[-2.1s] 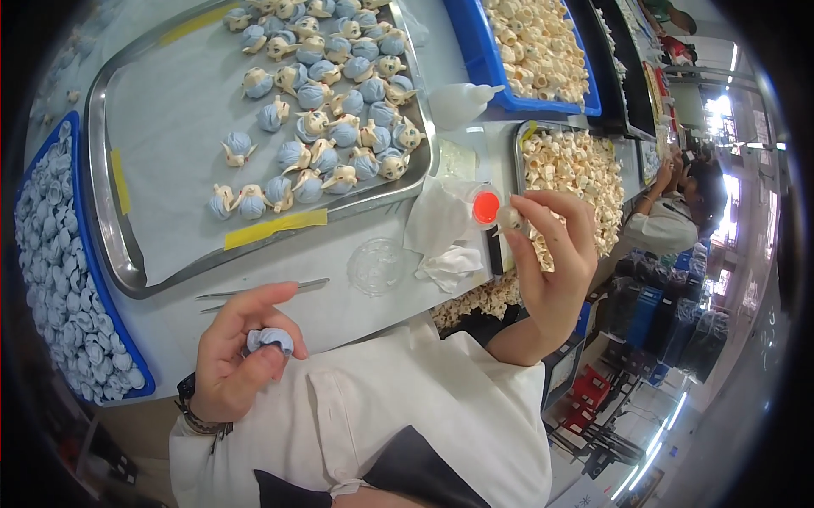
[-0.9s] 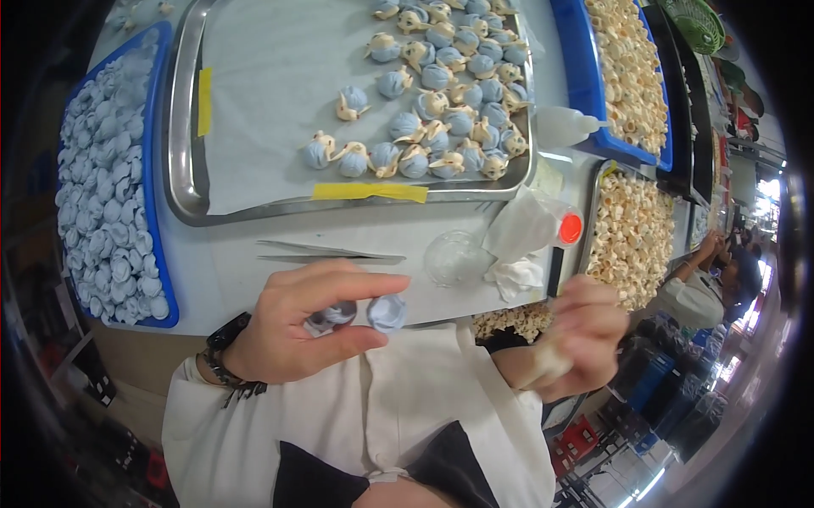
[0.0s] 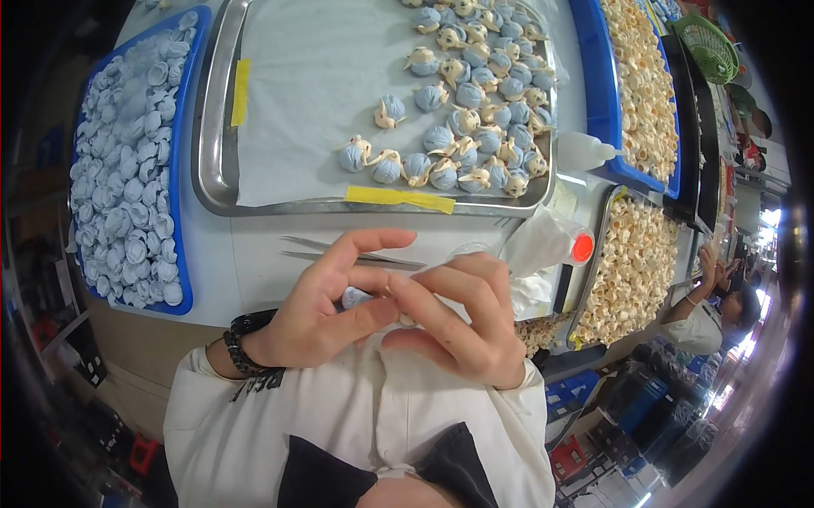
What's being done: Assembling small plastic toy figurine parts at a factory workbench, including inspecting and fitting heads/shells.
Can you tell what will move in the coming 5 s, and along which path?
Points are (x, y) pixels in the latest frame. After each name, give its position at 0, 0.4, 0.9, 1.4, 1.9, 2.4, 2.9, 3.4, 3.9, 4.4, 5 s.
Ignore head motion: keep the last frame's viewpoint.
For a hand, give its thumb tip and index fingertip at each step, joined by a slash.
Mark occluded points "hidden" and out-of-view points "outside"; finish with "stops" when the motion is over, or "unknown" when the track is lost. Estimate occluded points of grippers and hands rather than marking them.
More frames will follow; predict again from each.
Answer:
light blue hair shell: (401, 274) (395, 255) (360, 180) stops
cream figurine head: hidden hidden hidden hidden hidden (594, 251) (591, 257) (452, 331) (407, 312) (410, 310) (388, 307)
light blue hair shell: hidden hidden (305, 312) (415, 345) (358, 308) (387, 317) (393, 312) (415, 309) (395, 298) (396, 300) (370, 303)
left hand: (396, 308)/(401, 236) (299, 272)/(327, 250) (269, 336)/(295, 273) (377, 337)/(394, 332) (360, 315)/(369, 289) (361, 341)/(377, 291) (364, 332)/(373, 287) (394, 327)/(410, 283) (382, 321)/(376, 290) (382, 321)/(376, 295) (364, 277)/(371, 290)
right hand: (405, 332)/(403, 285) (372, 271)/(398, 230) (625, 304)/(641, 288) (484, 362)/(492, 346) (418, 351)/(436, 327) (580, 264)/(602, 245) (573, 263)/(598, 252) (430, 352)/(463, 328) (406, 332)/(423, 305) (406, 332)/(425, 303) (376, 322)/(394, 267)

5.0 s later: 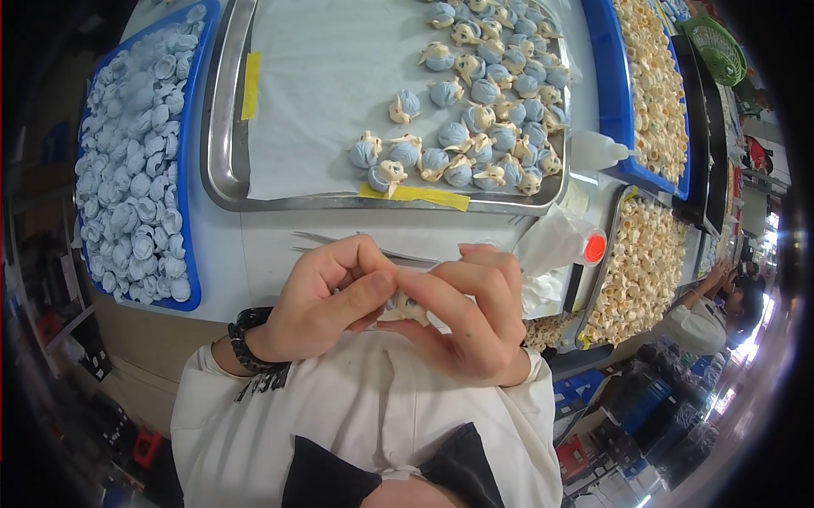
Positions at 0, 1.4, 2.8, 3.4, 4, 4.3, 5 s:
cream figurine head: (407, 307) (395, 155) stops
light blue hair shell: (389, 304) (409, 157) stops
cream figurine head: hidden hidden hidden (621, 324) (516, 301) (485, 306) (463, 317)
light blue hair shell: hidden hidden hidden hidden (380, 327) (413, 294) (426, 304)
left hand: (381, 276)/(386, 289) (333, 408)/(350, 381) (343, 460)/(355, 435) (372, 476)/(376, 450) (389, 364)/(428, 299) (423, 328)/(425, 263) (429, 327)/(450, 289)
right hand: (391, 321)/(412, 267) (638, 319)/(647, 287) (650, 296)/(666, 296) (628, 344)/(646, 353) (484, 310)/(524, 309) (468, 330)/(492, 305) (441, 350)/(474, 299)

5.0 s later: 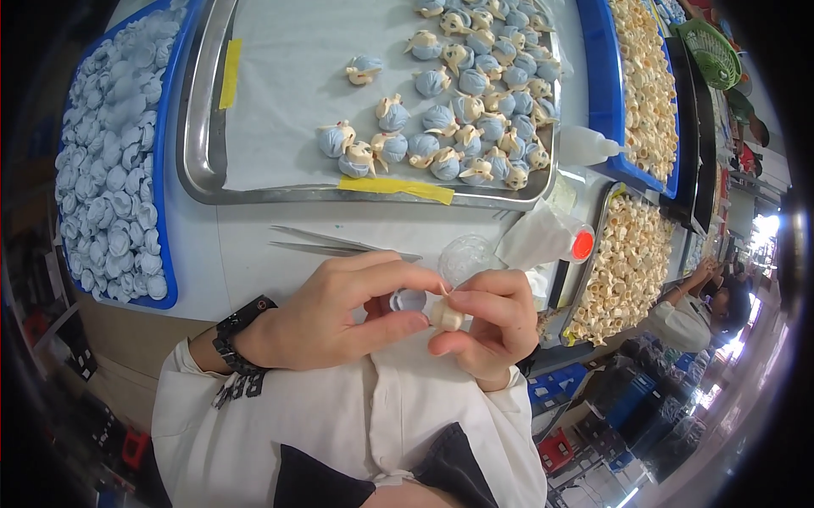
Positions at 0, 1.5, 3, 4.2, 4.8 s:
cream figurine head: (446, 315) (582, 258) (424, 311) (411, 169) (411, 169)
light blue hair shell: (408, 301) (387, 306) (407, 302) (404, 175) (404, 175)
left hand: (411, 325)/(433, 285) (382, 323)/(404, 281) (390, 315)/(404, 287) (138, 167)/(122, 113) (124, 167)/(109, 145)
right hand: (424, 349)/(458, 296) (580, 268)/(601, 243) (398, 336)/(426, 274) (384, 258)/(421, 171) (378, 288)/(389, 200)

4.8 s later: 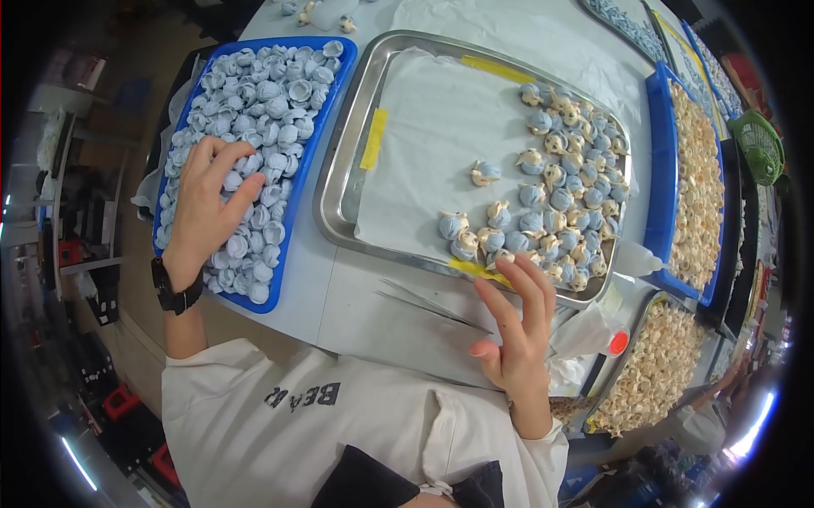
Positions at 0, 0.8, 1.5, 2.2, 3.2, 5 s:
handful of light blue shells: hidden (197, 144) (194, 212) (204, 298) hidden hidden
left hand: (256, 179)/(246, 155) (221, 129)/(216, 125) (417, 319)/(438, 325) (206, 284)/(223, 284) (166, 125)/(166, 110) (180, 119)/(184, 104)
right hand: (463, 347)/(483, 282) (475, 335)/(491, 280) (383, 374)/(367, 356) (438, 365)/(439, 345) (505, 390)/(508, 364) unknown

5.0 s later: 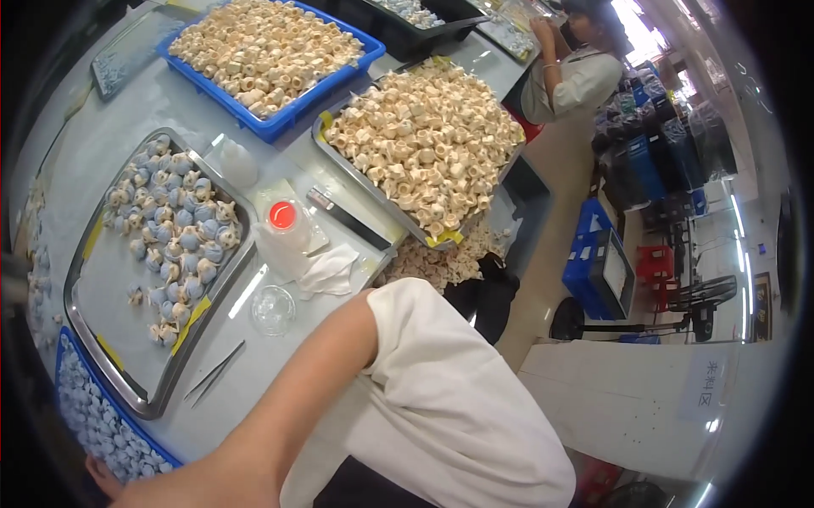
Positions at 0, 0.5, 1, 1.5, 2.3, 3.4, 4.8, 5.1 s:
handful of light blue shells: hidden hidden (108, 484) (242, 430) (228, 425) (221, 436) (222, 411) (229, 403)
cream figurine head: hidden hidden hidden (239, 376) (228, 369) (213, 403) (311, 212) (234, 365)
light blue hair shell: hidden hidden hidden (246, 401) (226, 398) (224, 411) (228, 389) (245, 385)
left hand: (96, 458)/(88, 448) (84, 461)/(78, 456) (90, 478)/(90, 460) (228, 406)/(252, 388) (230, 416)/(238, 371) (221, 425)/(236, 386) (213, 396)/(241, 379) (247, 400)/(248, 371)

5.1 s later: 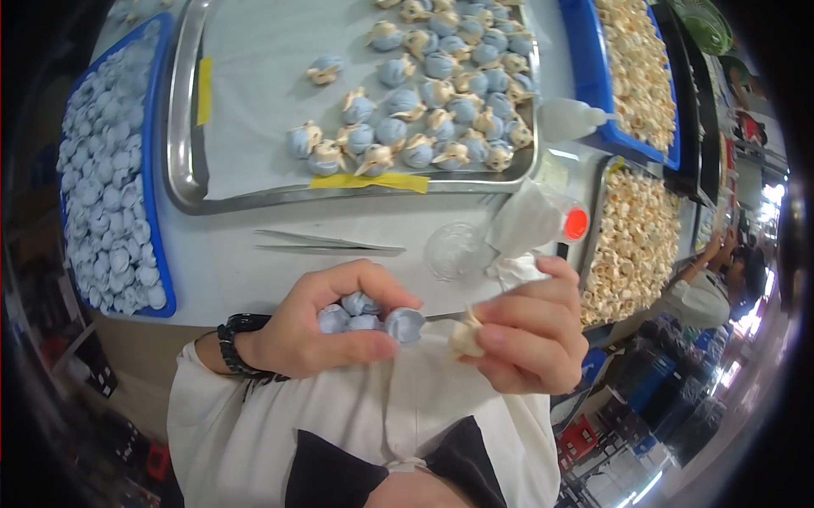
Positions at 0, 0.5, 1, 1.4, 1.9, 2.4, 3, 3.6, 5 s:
handful of light blue shells: (348, 315) (332, 310) (328, 332) (319, 324) (311, 325) (326, 341) (337, 338) (325, 318) (329, 321)
cream figurine head: (466, 337) (386, 318) (384, 302) (353, 191) (350, 149) stops
light blue hair shell: (403, 325) (375, 322) (370, 303) (347, 197) (347, 141) stops
cream figurine head: hidden hidden hidden hidden hidden hidden (512, 382) (389, 299) (583, 233)
left hand: (389, 342)/(405, 302) (370, 335)/(386, 309) (354, 286)/(397, 292) (325, 290)/(372, 284) (321, 313)/(348, 294) (346, 317)/(384, 313) (361, 312)/(397, 301) (349, 299)/(379, 275) (349, 320)/(387, 294)
right hand: (485, 331)/(509, 323) (406, 336)/(400, 309) (378, 311)/(374, 265) (362, 215)/(369, 169) (514, 279)/(540, 227) (643, 277)/(648, 276) (508, 369)/(545, 352) (384, 325)/(384, 276) (585, 243)/(599, 218)

